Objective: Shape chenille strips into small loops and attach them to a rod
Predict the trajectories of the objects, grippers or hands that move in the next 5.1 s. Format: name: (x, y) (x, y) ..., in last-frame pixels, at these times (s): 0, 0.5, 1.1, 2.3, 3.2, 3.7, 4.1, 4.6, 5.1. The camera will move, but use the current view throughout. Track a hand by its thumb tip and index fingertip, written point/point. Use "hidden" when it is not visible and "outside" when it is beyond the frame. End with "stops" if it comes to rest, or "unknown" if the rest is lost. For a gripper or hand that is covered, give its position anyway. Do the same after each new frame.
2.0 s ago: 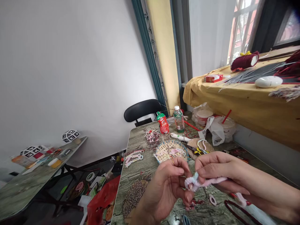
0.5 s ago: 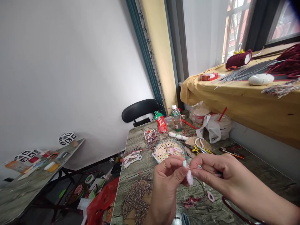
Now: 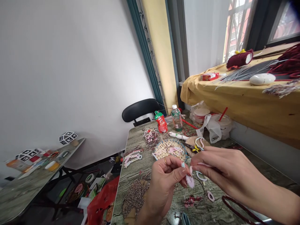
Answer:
pink chenille strip with loop: (190, 179) (193, 183) (191, 178) (188, 166) (191, 168) (188, 166) (188, 169) (188, 167) (189, 166)
left hand: (190, 167)/(186, 170) (201, 179)/(194, 176) (197, 175)/(180, 169) (190, 165)/(184, 166) (191, 160)/(184, 161) (183, 156)/(180, 157) (181, 163)/(185, 160) (197, 172)/(185, 157) (189, 162)/(189, 165)
right hand: (197, 166)/(196, 173) (189, 155)/(185, 163) (188, 169)/(183, 173) (191, 169)/(193, 176) (195, 165)/(198, 176) (200, 169)/(203, 179) (194, 168)/(196, 175) (195, 168)/(192, 171) (202, 172)/(194, 173)

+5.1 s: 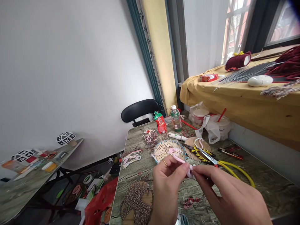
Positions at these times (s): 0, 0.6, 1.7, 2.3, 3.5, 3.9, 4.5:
pink chenille strip with loop: (188, 167) (186, 165) (189, 174) (209, 180) (208, 175) (206, 174) (205, 168)
left hand: (188, 163)/(188, 166) (180, 156)/(182, 161) (182, 156)/(181, 157) (191, 159)/(189, 164) (210, 173)/(207, 170) (206, 172)/(221, 167) (205, 159)/(209, 165)
right hand: (201, 173)/(193, 174) (198, 175)/(193, 175) (196, 173)/(200, 191) (213, 163)/(227, 188) (212, 165)/(217, 193) (210, 172)/(204, 178) (208, 178)/(204, 183)

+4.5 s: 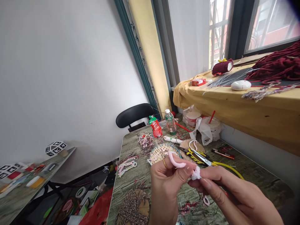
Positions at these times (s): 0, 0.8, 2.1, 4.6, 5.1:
pink chenille strip with loop: (194, 171) (194, 170) (195, 164) (196, 173) (184, 164)
left hand: (193, 163)/(196, 169) (193, 161)/(198, 164) (192, 155)/(194, 158) (188, 172)/(189, 163) (182, 164)/(183, 165)
right hand: (197, 181)/(194, 187) (199, 179)/(198, 183) (199, 169)/(198, 181) unknown

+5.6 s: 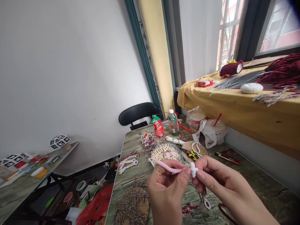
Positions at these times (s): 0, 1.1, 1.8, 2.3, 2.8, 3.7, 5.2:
pink chenille strip with loop: (192, 169) (191, 166) (193, 169) (179, 158) (173, 155) (180, 162) (188, 165)
red and yellow scissors: (240, 174) (240, 174) (240, 174) (240, 174) (216, 171) (223, 177) (225, 175)
left hand: (188, 166)/(184, 168) (187, 161)/(185, 162) (203, 177)/(199, 161) (184, 157)/(183, 157) (176, 155)/(176, 152) (182, 160)/(179, 163) (188, 163)/(188, 164)
right hand: (194, 170)/(197, 181) (194, 171)/(198, 185) (196, 162)/(202, 175) (218, 151)/(221, 159) (228, 184)/(223, 176) (219, 188)/(222, 176) (213, 182)/(221, 194)

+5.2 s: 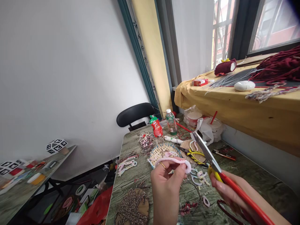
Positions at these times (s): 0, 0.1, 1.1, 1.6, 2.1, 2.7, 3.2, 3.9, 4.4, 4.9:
pink chenille strip with loop: (184, 164) (185, 165) (198, 182) (173, 158) (183, 170) (185, 168) (184, 164) (191, 176) (182, 181) (174, 171)
red and yellow scissors: (218, 173) (219, 173) (227, 169) (218, 183) (212, 194) (212, 191) (204, 181) (207, 189) stops
left hand: (184, 162)/(184, 163) (188, 163)/(184, 163) (197, 177)/(198, 177) (172, 155)/(170, 155) (184, 165)/(182, 167) (186, 164)/(184, 165) (184, 165)/(180, 165) (193, 176)/(185, 181) (186, 180)/(183, 179) (175, 166)/(174, 170)
right hand: (209, 180)/(217, 191) (206, 179)/(207, 184) (197, 171)/(205, 170) unknown

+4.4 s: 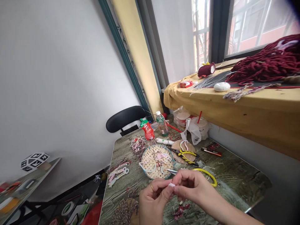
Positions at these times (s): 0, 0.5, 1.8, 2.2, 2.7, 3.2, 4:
pink chenille strip with loop: (172, 186) (163, 176) (170, 175) (170, 173) (168, 166) (172, 172) (172, 170)
red and black lighter: (211, 152) hidden (191, 183) (187, 163) (191, 166) (187, 176) (187, 182)
left hand: (174, 185)/(172, 183) (164, 170)/(163, 174) (170, 177)/(171, 171) (171, 171)/(169, 175) (170, 169)/(169, 172) (170, 177)/(172, 176) (168, 174)/(170, 170)

